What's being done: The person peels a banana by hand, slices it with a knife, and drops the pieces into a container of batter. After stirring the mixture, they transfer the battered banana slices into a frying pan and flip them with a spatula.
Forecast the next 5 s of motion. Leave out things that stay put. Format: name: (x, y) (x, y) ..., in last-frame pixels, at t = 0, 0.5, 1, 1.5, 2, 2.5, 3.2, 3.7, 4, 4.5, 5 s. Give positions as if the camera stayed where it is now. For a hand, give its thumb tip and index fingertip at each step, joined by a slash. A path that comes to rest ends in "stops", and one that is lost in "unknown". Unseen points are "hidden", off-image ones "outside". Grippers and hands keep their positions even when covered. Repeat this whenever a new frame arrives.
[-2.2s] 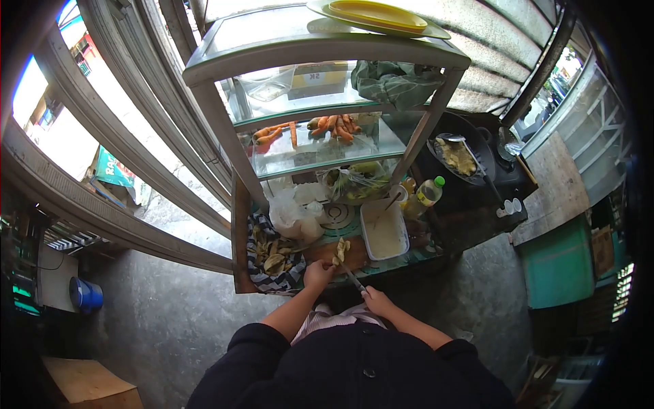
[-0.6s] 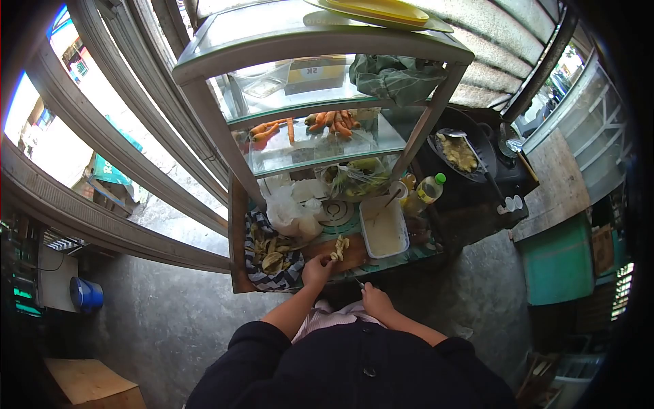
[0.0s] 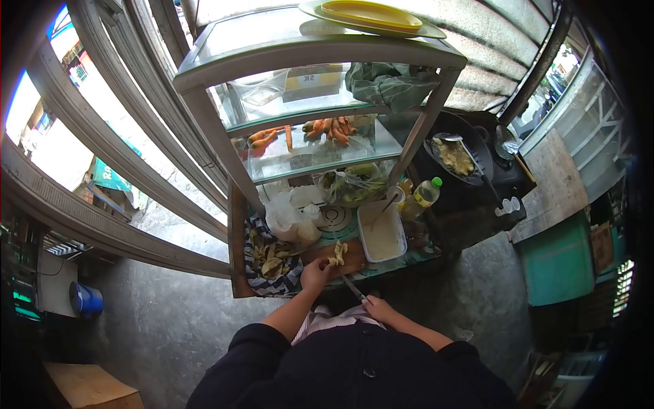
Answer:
kitchen knife with dark handle: (356, 290) (357, 278) (374, 259) (400, 254) (407, 259) (422, 251) (439, 244) (433, 248) (433, 261) (414, 264) (412, 268)
bunch of peeled banana slices: (338, 254) (338, 254) (360, 241) (362, 246) (372, 240) stops
left hand: (334, 266)/(326, 261) (339, 264)/(329, 245) (363, 247)/(359, 228) (358, 252)/(357, 237) (352, 253)/(352, 245) (360, 222)/(357, 213) (382, 220)/(376, 215) (331, 191)/(326, 184) (325, 186)/(325, 181) (324, 181)/(316, 172) (322, 167)/(321, 165)
right hand: (362, 301)/(365, 302) (355, 283)/(355, 287) (380, 275)/(377, 279) (406, 278)/(410, 269) (413, 280)/(416, 272) (429, 265)/(429, 256) (447, 250)/(443, 242) (444, 257)/(440, 249) (435, 264)/(433, 256) (417, 271)/(418, 264) (414, 276)/(416, 270)

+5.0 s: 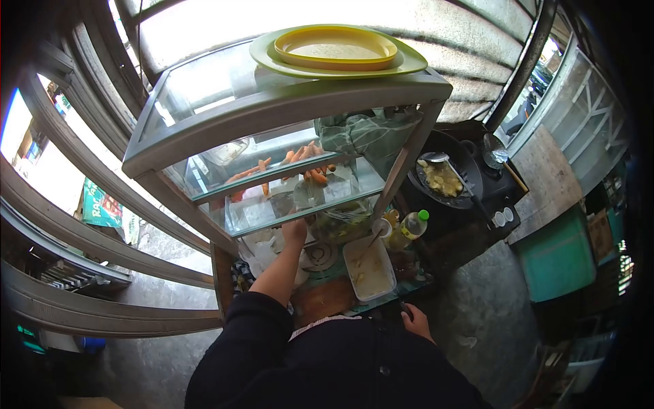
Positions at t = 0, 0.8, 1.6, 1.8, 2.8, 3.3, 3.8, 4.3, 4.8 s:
kitchen knife with dark handle: (402, 305) (402, 301) (403, 302) hidden hidden (408, 291) (396, 237) (447, 321) (498, 319)
whole yellow-green banana: hidden hidden hidden hidden hidden (331, 216) (354, 247) (444, 289) (483, 298)
left hand: (302, 211)/(301, 208) (305, 205)/(306, 207) (309, 231)/(301, 231) (314, 234)/(310, 229) (325, 249)/(324, 227) (329, 217)/(344, 222) (343, 238)/(361, 235) (455, 310)/(448, 282) (486, 314)/(485, 289)

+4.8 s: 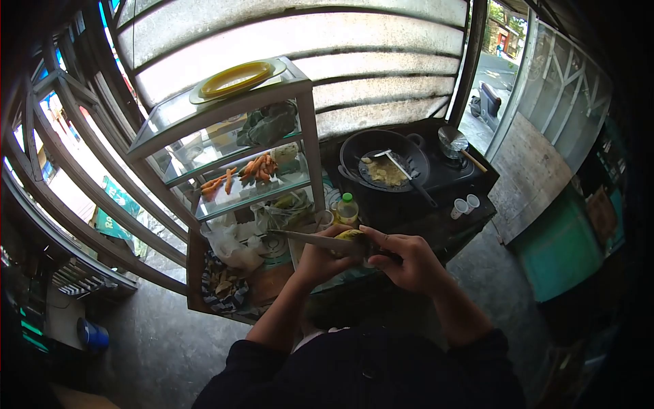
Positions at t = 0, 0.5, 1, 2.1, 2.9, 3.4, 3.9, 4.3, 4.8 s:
kitchen knife with dark handle: (333, 243) (337, 226) (251, 240) (155, 233) (153, 252) (156, 242) (141, 296) (156, 302) (164, 243)
whole yellow-green banana: (348, 239) (344, 237) (267, 250) (172, 249) (169, 278) (165, 279) (158, 267) (157, 269) (167, 278)
left hand: (357, 257)/(352, 232) (356, 253)/(352, 231) (283, 261)/(274, 242) (168, 259)/(153, 248) (156, 259)/(176, 262) (153, 267)/(174, 268) (147, 259)/(160, 255) (144, 259)/(160, 255) (154, 269)/(172, 263)
right hand: (372, 262)/(366, 225) (371, 250)/(364, 219) (288, 257)/(276, 230) (165, 259)/(163, 251) (167, 264)/(166, 279) (169, 251)/(163, 266) (156, 301)/(148, 265) (156, 292)/(159, 260) (171, 267)/(178, 263)

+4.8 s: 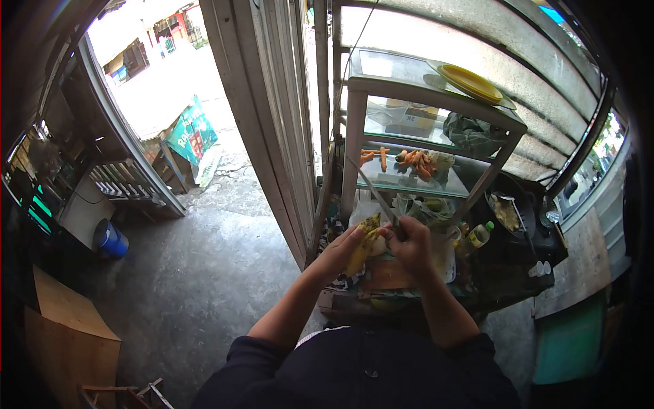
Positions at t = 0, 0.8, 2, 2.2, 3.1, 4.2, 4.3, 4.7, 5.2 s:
kitchen knife with dark handle: (381, 202) (337, 218) (333, 267) (328, 269) (332, 240) (335, 230) (336, 228) (344, 216) (342, 227)
whole yellow-green banana: (364, 243) (314, 249) (350, 228) (344, 227) (353, 220) (356, 223) (358, 224) (362, 231) (359, 231)
left hand: (357, 227)/(372, 227) (299, 234)/(324, 234) (342, 223)/(345, 207) (340, 227)/(351, 219) (337, 213)/(363, 221) (338, 211)/(365, 216) (340, 210)/(366, 214) (343, 217)/(367, 226) (366, 249)/(358, 213)
right hand: (381, 233)/(392, 232) (347, 240)/(348, 236) (364, 276)/(359, 232) (359, 276)/(350, 236) (363, 260)/(358, 233) (364, 249)/(360, 222) (365, 245)/(362, 218) (373, 239)/(373, 211) (373, 246)/(377, 203)

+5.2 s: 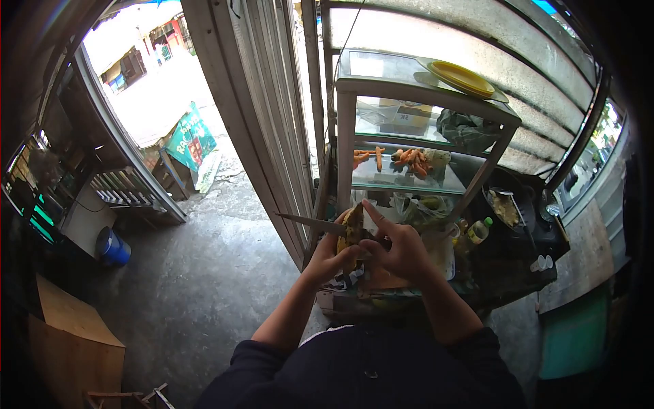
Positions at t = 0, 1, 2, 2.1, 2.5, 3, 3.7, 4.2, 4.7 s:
kitchen knife with dark handle: (332, 227) (339, 214) (376, 186) (369, 197) (347, 195) (321, 251) (318, 248) (324, 241) (332, 240)
whole yellow-green banana: (350, 231) (347, 239) (311, 234) (315, 235) (321, 230) (337, 222) (334, 222) (339, 226) (346, 234)
left hand: (357, 249)/(350, 213) (355, 253)/(346, 223) (295, 228)/(316, 219) (297, 225)/(318, 221) (306, 221)/(327, 223) (322, 214)/(344, 214) (315, 218)/(341, 216) (320, 224)/(339, 211) (328, 227)/(350, 217)
right hand: (364, 245)/(366, 202) (365, 237)/(363, 209) (388, 196)/(377, 188) (371, 204)/(365, 195) (357, 220)/(356, 197) (351, 263)/(341, 223) (350, 263)/(340, 228) (358, 261)/(351, 223) (365, 259)/(362, 214)

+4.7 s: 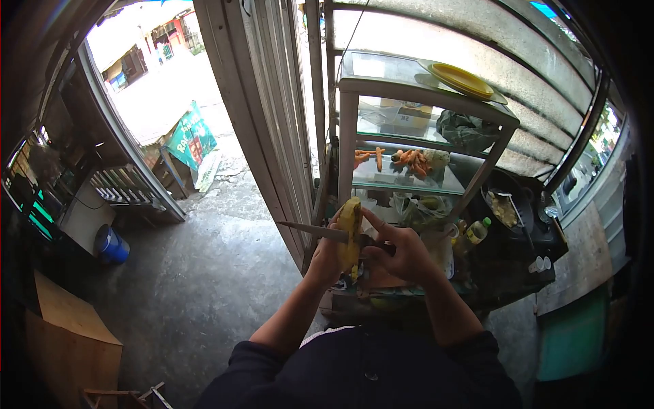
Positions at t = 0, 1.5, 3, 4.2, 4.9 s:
kitchen knife with dark handle: (334, 234) (348, 212) (322, 254) (319, 255) (325, 241)
whole yellow-green banana: (348, 229) (353, 240) (339, 224) (335, 221) (340, 214)
left hand: (331, 222)/(352, 212) (358, 244)/(352, 223) (328, 211)/(343, 202) (319, 208)/(335, 196) (325, 205)/(341, 191)
right hand: (367, 253)/(364, 209) (374, 238)/(370, 211) (353, 267)/(341, 231) (353, 266)/(343, 227) (354, 262)/(350, 222)

